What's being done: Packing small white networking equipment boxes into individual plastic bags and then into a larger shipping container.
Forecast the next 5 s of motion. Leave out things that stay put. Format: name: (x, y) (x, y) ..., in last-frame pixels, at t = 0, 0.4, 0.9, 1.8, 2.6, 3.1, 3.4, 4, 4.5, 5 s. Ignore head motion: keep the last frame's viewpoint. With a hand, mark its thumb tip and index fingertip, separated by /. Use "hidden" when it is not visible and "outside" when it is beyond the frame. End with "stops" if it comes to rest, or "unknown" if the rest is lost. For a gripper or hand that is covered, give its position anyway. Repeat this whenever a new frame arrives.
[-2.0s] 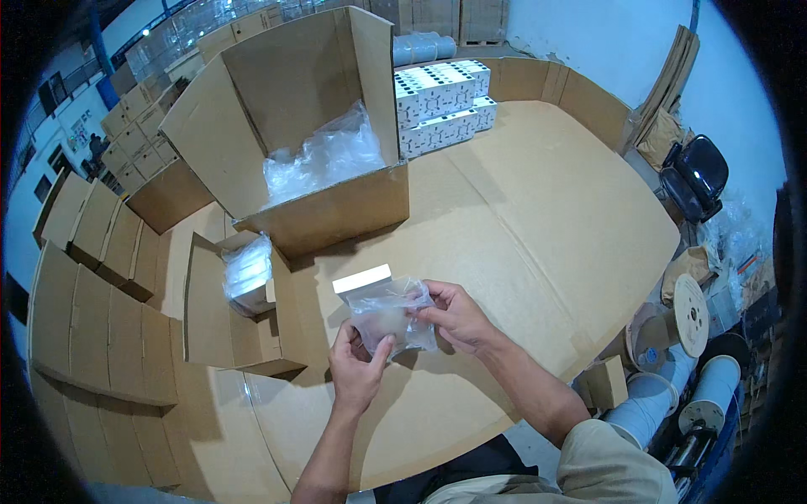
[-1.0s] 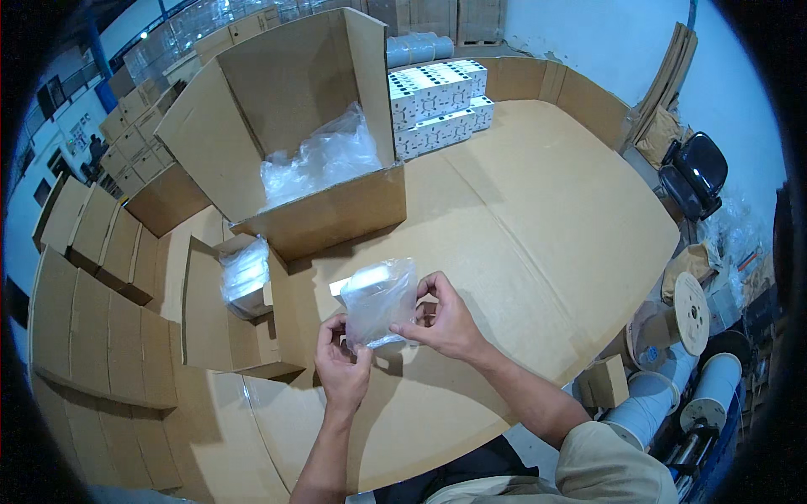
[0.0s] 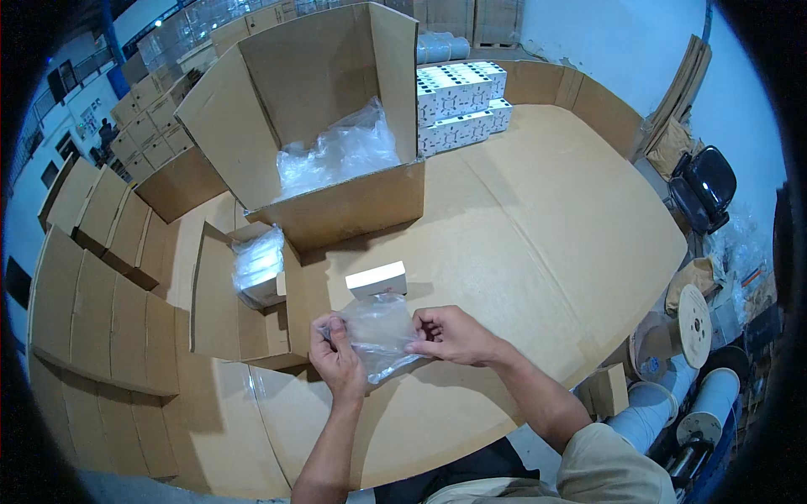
clear plastic bag: (377, 335) (398, 346) (394, 343) (395, 344) (368, 328) (389, 334) (399, 332) (400, 343) (398, 330) (395, 332)
left hand: (334, 318)/(342, 322) (354, 326)/(359, 332) (399, 344)/(384, 320) (401, 353)/(384, 319) (326, 318)/(336, 320) (349, 321)/(358, 329) (359, 325)/(367, 328) (361, 316)/(368, 318) (367, 320)/(362, 312) (358, 320)/(371, 331)
right hand: (408, 353)/(413, 337) (428, 333)/(424, 302) (436, 333)/(412, 317) (430, 331)/(430, 325) (405, 336)/(409, 327) (410, 311)/(411, 310) (428, 292)/(419, 297) (418, 301)/(410, 307) (436, 288)/(431, 298) (410, 300)/(417, 298)

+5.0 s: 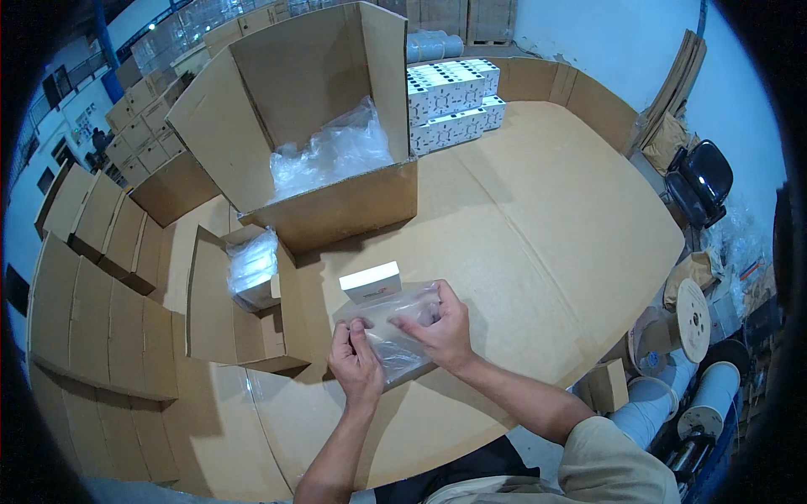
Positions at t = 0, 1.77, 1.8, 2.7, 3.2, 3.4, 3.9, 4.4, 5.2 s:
clear plastic bag: (392, 331) (392, 334) (391, 334) (378, 330) (382, 320) (378, 317) (379, 319) (385, 318) (386, 322)
small white box with logo: (371, 282) (371, 282) (371, 282) (371, 282) (371, 282) (371, 282) (379, 279) (398, 243) (385, 262)
left hand: (355, 321)/(368, 332) (393, 329)/(369, 313) (393, 329)/(369, 314) (408, 341)/(374, 319) (398, 340)/(371, 317) stops
right hand: (407, 299)/(414, 297) (422, 315)/(423, 308) (422, 315)/(424, 309) (393, 323)/(394, 314) (423, 257)/(412, 247) (418, 267)/(402, 249) (411, 280)/(394, 261) (429, 253)/(438, 232) (420, 264)/(429, 254)

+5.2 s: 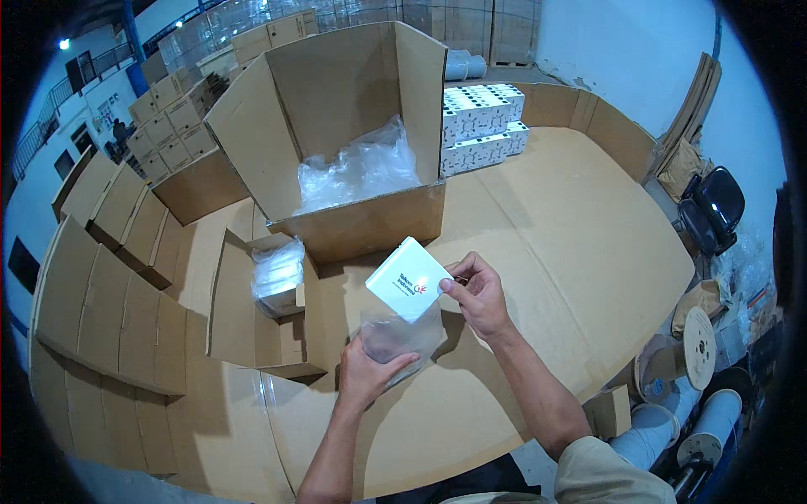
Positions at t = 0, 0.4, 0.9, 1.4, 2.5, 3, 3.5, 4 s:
clear plastic bag: (403, 338) (404, 337) (405, 335) (406, 334) (391, 335) (391, 321) (393, 312) (393, 313)
small white box with logo: (410, 280) (411, 291) (408, 302) (404, 313) (392, 338) (393, 326) (399, 316) (398, 317)
left hand: (415, 356)/(391, 332) (413, 356)/(391, 333) (415, 357)/(391, 329) (394, 334)/(386, 328) (357, 321)/(357, 320) (347, 325)/(348, 323) (358, 322)/(348, 312) (381, 312)/(377, 300)
right hand: (441, 283)/(451, 274) (442, 286)/(452, 276) (437, 291)/(444, 280) (428, 297)/(431, 286) (418, 297)/(418, 295) (425, 295)/(423, 291) (415, 319)/(414, 285) (412, 308)/(406, 292)

